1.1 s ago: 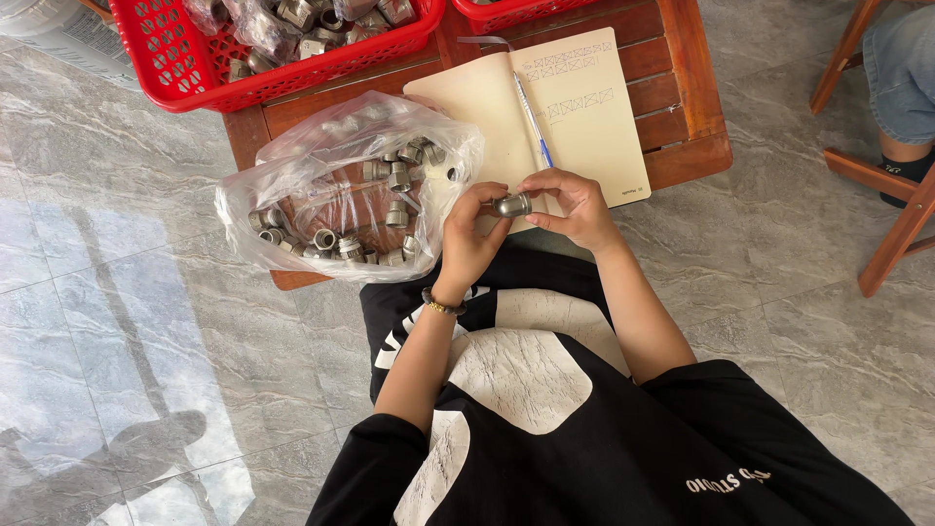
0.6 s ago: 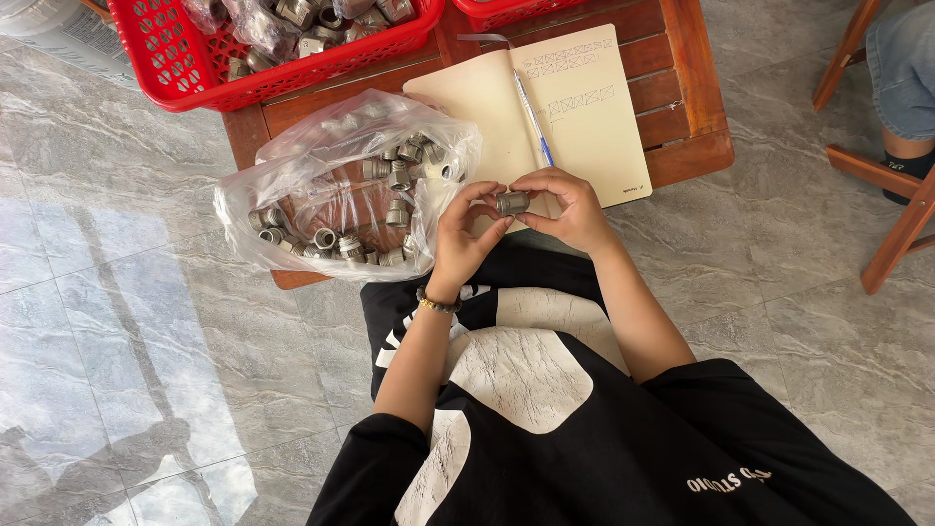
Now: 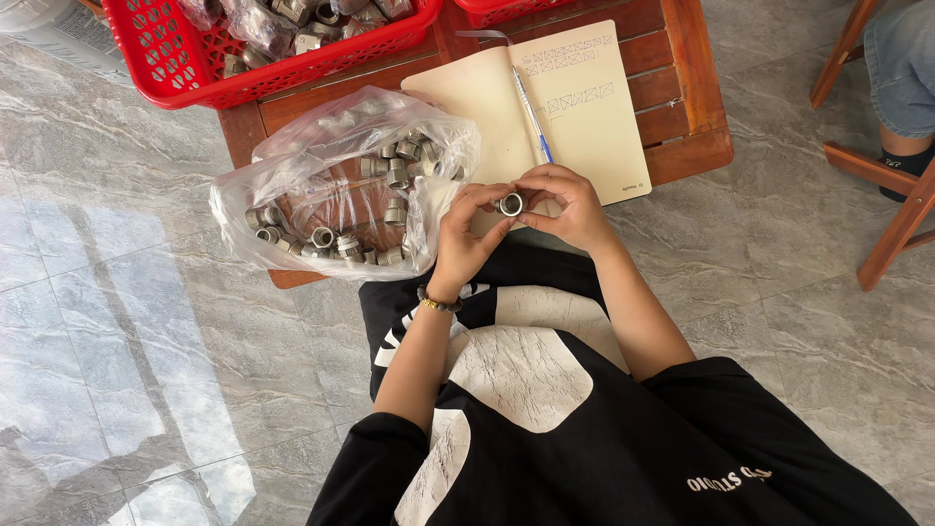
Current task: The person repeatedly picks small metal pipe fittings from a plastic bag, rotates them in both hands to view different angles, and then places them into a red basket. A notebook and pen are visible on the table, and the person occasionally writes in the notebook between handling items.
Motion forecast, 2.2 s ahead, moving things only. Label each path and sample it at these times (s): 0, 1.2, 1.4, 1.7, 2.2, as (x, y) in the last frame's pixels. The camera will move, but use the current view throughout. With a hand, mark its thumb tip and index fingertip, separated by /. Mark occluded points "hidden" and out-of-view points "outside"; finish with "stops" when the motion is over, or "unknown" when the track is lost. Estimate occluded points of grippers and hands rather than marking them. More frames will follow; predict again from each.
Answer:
left hand: (516, 216)/(507, 191) (517, 218)/(510, 186) (504, 208)/(497, 173) (496, 205)/(498, 176) (509, 213)/(507, 189)
right hand: (512, 216)/(512, 182) (509, 214)/(511, 186) (509, 218)/(514, 194) (511, 215)/(531, 212) (512, 204)/(513, 171)

